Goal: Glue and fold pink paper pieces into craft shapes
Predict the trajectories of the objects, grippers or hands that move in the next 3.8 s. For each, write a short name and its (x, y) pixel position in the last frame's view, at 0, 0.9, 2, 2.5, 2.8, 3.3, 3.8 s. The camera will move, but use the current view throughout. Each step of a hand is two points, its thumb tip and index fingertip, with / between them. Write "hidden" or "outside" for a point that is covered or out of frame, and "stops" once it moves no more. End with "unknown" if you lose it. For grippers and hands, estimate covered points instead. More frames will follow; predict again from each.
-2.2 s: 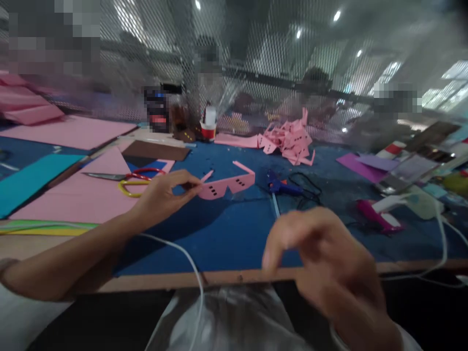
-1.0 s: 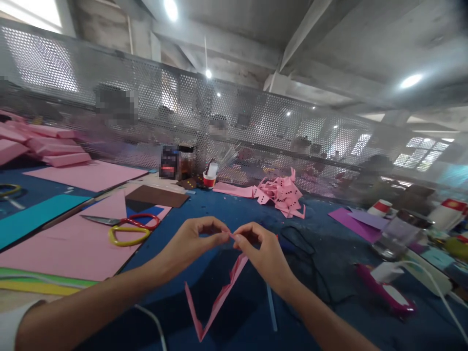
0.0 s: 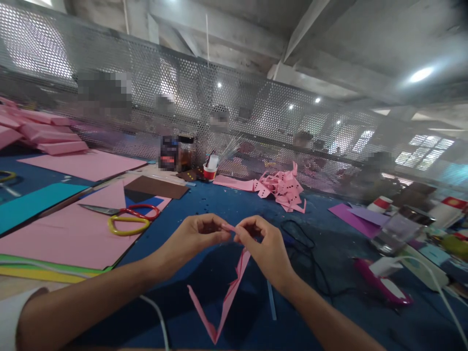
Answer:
pink paper glasses: (230, 295) (228, 297) (217, 281) (218, 262) (234, 215) (237, 214) (230, 215)
left hand: (233, 234)/(231, 230) (235, 226)/(230, 231) (239, 226)/(240, 228) (247, 217)/(253, 222) (252, 194)/(249, 205) (255, 192)/(251, 195) (253, 193)/(250, 196)
right hand: (237, 228)/(237, 232) (233, 227)/(233, 227) (232, 213)/(221, 210) (245, 211)/(243, 211) (252, 194)/(252, 194) (256, 187)/(255, 191) (253, 187)/(252, 195)

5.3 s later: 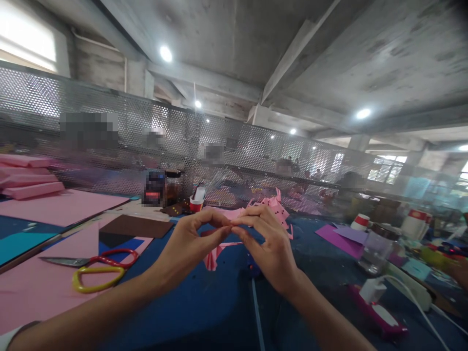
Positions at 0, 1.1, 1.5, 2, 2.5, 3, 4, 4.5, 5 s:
pink paper glasses: (212, 256) (210, 241) (209, 237) (208, 237) (213, 259) (209, 264) (210, 262) (216, 242) (213, 254)
left hand: (234, 228)/(229, 231) (229, 231)/(229, 236) (228, 231)/(228, 234) (228, 229)/(229, 232) (229, 229)/(231, 231) (228, 229)/(230, 236) (232, 227)/(231, 232) (211, 218)/(218, 228) (202, 244)/(213, 249)
right hand: (236, 229)/(230, 223) (232, 229)/(234, 230) (234, 229)/(232, 231) (234, 227)/(233, 231) (234, 227)/(234, 231) (233, 229)/(234, 234) (233, 230)/(232, 232) (241, 222)/(239, 223) (238, 224)/(237, 225)

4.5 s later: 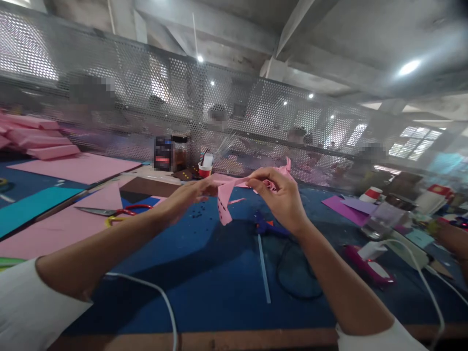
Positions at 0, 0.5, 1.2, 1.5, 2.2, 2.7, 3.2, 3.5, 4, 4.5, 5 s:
pink paper glasses: (224, 200) (223, 210) (215, 212) (220, 226) (218, 261) (208, 261) (207, 265) (205, 268) (207, 268) (201, 267) (200, 268)
left hand: (219, 178)/(226, 189) (212, 202)/(222, 207) (200, 195)/(203, 198) (206, 201)/(208, 203) (215, 214)/(216, 217) (224, 215)/(219, 217) (221, 215)/(218, 216) (220, 214)/(216, 216) (220, 217)/(218, 218) stops
right hand: (250, 181)/(248, 182) (247, 183)/(245, 184) (246, 195)/(242, 197) (241, 191)/(235, 192) (227, 208)/(225, 212) (224, 210)/(222, 214) (221, 211)/(221, 213) (221, 209)/(222, 211) (220, 212)/(221, 215) (221, 215)/(220, 217) (222, 217)/(221, 218)

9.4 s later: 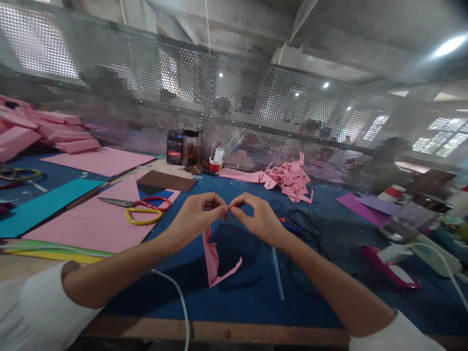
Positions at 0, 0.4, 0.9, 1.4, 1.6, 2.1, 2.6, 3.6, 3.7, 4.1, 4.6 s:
pink paper glasses: (211, 257) (209, 257) (212, 253) (212, 252) (211, 254) (220, 256) (216, 249) (214, 239) (213, 238) (217, 236) (220, 227)
left hand: (230, 206)/(227, 213) (230, 208)/(227, 213) (229, 206)/(229, 211) (229, 206)/(228, 210) (228, 204)/(227, 208) (231, 206)/(229, 210) (225, 198)/(223, 203) (217, 190)/(215, 196) stops
right hand: (231, 209)/(230, 210) (233, 211)/(230, 212) (234, 208)/(232, 209) (235, 206)/(234, 208) (234, 203)/(234, 206) (235, 201)/(236, 207) (243, 192)/(237, 189) (248, 225)/(243, 223) (246, 232)/(242, 226) (245, 230)/(244, 223) (254, 221)/(254, 217)

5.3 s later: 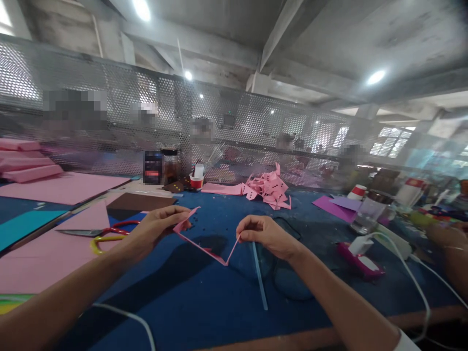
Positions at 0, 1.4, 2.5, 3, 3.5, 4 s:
pink paper glasses: (203, 249) (204, 250) (205, 246) (204, 236) stops
right hand: (240, 237)/(238, 233) (239, 234)/(238, 238) (243, 222)/(234, 222) (239, 226)/(234, 225) (232, 237)/(228, 238) (233, 236)/(230, 237)

